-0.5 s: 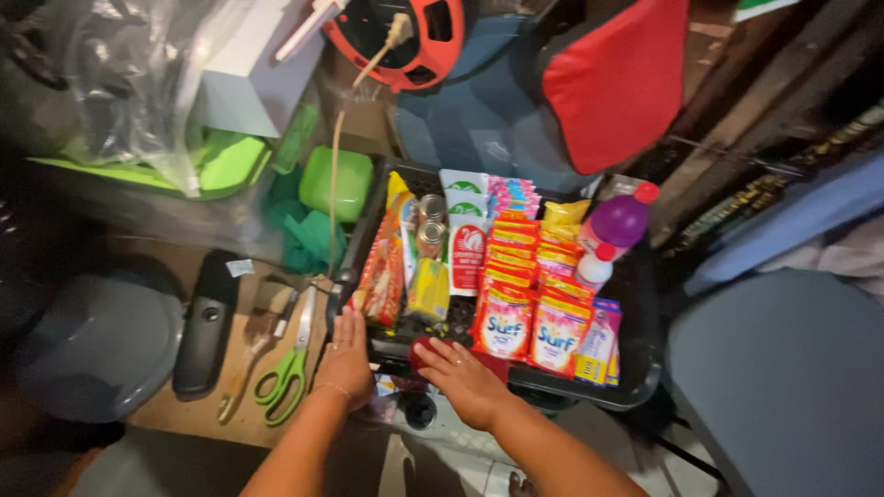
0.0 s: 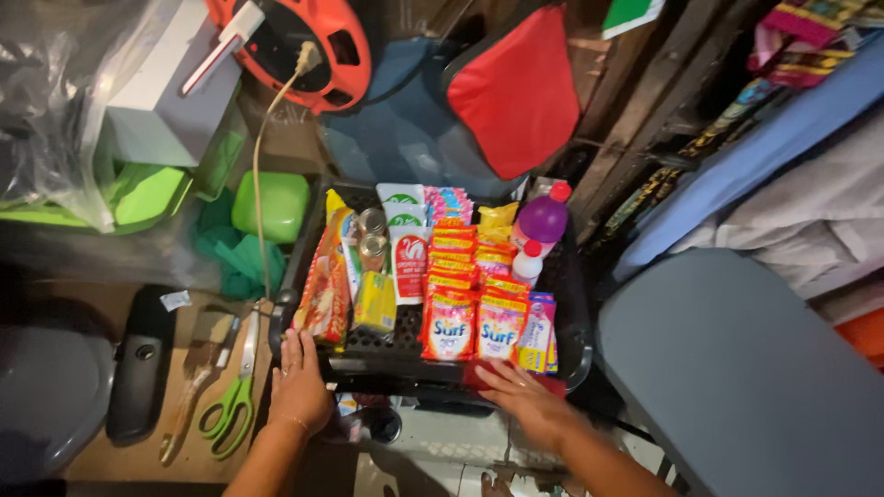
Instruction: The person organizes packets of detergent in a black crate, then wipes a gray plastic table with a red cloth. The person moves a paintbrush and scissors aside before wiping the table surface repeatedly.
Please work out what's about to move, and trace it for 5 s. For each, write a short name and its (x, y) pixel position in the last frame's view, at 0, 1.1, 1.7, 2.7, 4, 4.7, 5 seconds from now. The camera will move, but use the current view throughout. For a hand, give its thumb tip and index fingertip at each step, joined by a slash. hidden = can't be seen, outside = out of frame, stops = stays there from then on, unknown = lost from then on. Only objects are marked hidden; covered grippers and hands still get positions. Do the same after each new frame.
red cloth: (514, 378) (583, 335) (602, 287) (725, 379) stops
left hand: (317, 386)/(302, 332) (454, 388)/(421, 345) (429, 373)/(431, 326) (445, 330)/(419, 287) (437, 285)/(394, 224) stops
right hand: (520, 414)/(481, 393) (600, 351)/(583, 312) (612, 300)/(602, 273) (640, 339)/(625, 298) (506, 298)/(547, 223) stops

